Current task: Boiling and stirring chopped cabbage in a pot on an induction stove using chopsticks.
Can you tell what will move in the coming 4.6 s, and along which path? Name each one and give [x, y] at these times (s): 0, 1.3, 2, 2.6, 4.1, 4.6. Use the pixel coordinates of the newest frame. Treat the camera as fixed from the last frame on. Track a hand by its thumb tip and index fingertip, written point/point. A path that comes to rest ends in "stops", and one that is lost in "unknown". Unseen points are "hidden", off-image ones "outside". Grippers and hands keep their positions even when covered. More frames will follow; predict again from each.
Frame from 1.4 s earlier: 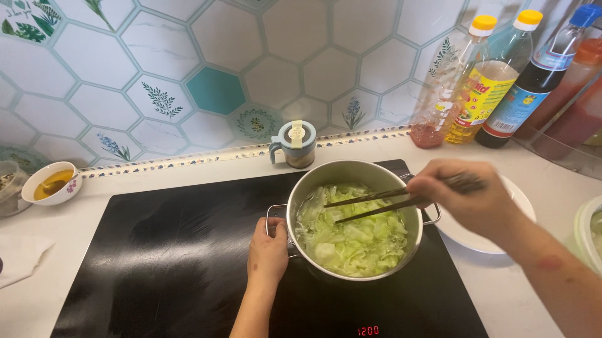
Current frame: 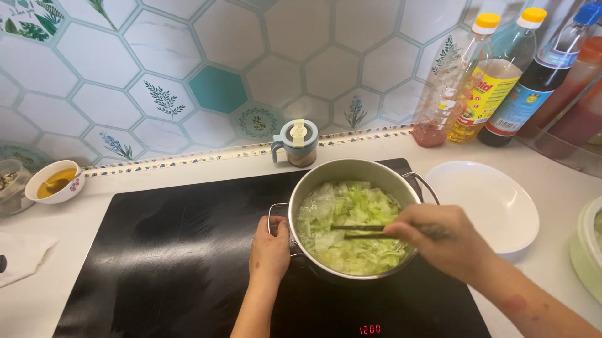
pair of dark chopsticks: [386, 232] [390, 214] [401, 212] [412, 222] [423, 218] [387, 227]
left hand: [284, 222]/[284, 225] [284, 220]/[283, 223] [283, 220]/[283, 223] [284, 219]/[284, 223] [271, 215]/[282, 226] [271, 214]/[282, 225]
right hand: [392, 231]/[394, 229] [386, 221]/[389, 216] [405, 213]/[405, 209] [405, 203]/[400, 207] [440, 195]/[431, 204] [396, 218]/[387, 217]

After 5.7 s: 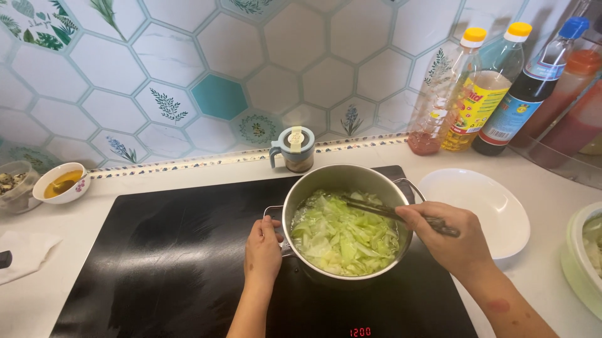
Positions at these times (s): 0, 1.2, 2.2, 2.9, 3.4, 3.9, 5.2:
pair of dark chopsticks: [399, 215] [402, 226] [411, 215] [407, 204] [391, 225] [386, 228] [356, 221]
right hand: [404, 215]/[402, 211] [414, 226]/[404, 222] [430, 200]/[418, 199] [425, 180]/[412, 187] [403, 210]/[391, 218] [388, 216]/[384, 215] [356, 222]/[363, 221]

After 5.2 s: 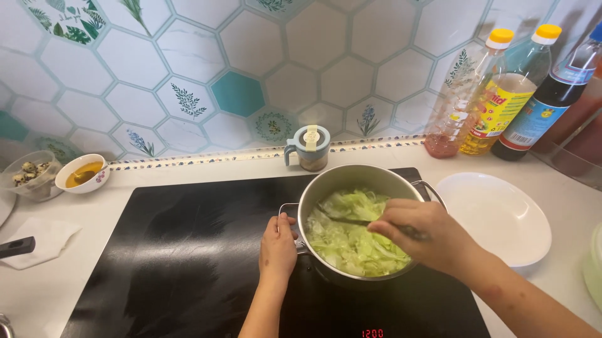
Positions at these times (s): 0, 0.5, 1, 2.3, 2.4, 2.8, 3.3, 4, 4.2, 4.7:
pair of dark chopsticks: [374, 225] [410, 201] [427, 201] [437, 191] [448, 187] [411, 215] [420, 224] [424, 193] [403, 219] [429, 212]
right hand: [375, 227]/[381, 225] [398, 201]/[403, 198] [419, 197]/[423, 197] [438, 149]/[435, 179] [439, 140]/[439, 173] [405, 166]/[413, 201] [430, 205]/[429, 210] [432, 195]/[431, 191] [404, 222]/[405, 219] [442, 197]/[438, 203]

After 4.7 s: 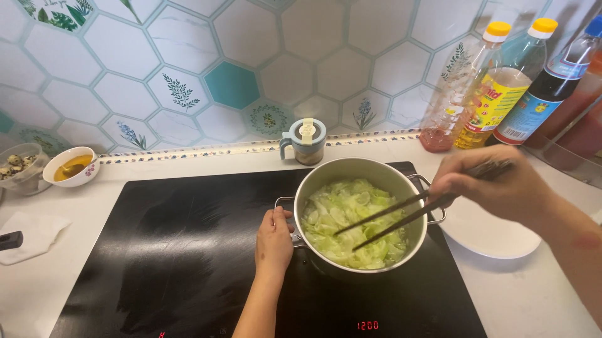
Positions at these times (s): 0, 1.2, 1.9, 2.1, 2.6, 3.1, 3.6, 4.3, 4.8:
pair of dark chopsticks: [425, 202] [378, 228] [391, 207] [412, 173] [407, 180] [402, 192] [398, 206] [421, 210] [398, 232]
right hand: [438, 187]/[434, 193] [376, 231]/[378, 229] [396, 202]/[398, 205] [415, 157]/[409, 157] [410, 171]/[411, 179] [402, 189]/[403, 192] [384, 193]/[392, 193] [410, 176]/[412, 202] [409, 227]/[407, 228]

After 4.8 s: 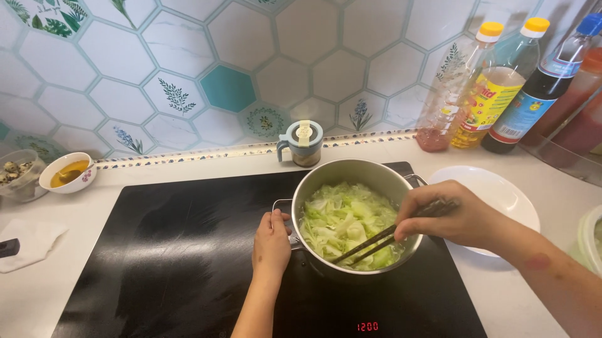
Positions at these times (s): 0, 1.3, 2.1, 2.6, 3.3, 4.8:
pair of dark chopsticks: [395, 233] [406, 190] [380, 186] [414, 178] [411, 194] [435, 179]
right hand: [405, 227]/[404, 228] [414, 173]/[411, 178] [378, 185]/[380, 184] [421, 158]/[417, 164] [407, 181]/[420, 189] [440, 145]/[432, 152]

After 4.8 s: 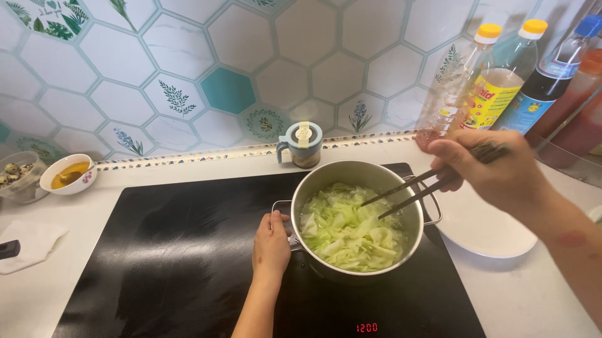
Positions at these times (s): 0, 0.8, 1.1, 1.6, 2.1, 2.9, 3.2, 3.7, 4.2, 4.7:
pair of dark chopsticks: [435, 181] [436, 190] [422, 212] [391, 228] [426, 192] [420, 185] [380, 219] [389, 193] [422, 179] [422, 190]
right hand: [440, 147]/[432, 154] [440, 165]/[437, 171] [417, 186]/[414, 198] [389, 225]/[392, 225] [427, 172]/[425, 178] [420, 169]/[418, 177] [377, 217]/[377, 216] [396, 183]/[396, 188] [428, 167]/[423, 175] [431, 177]/[424, 184]

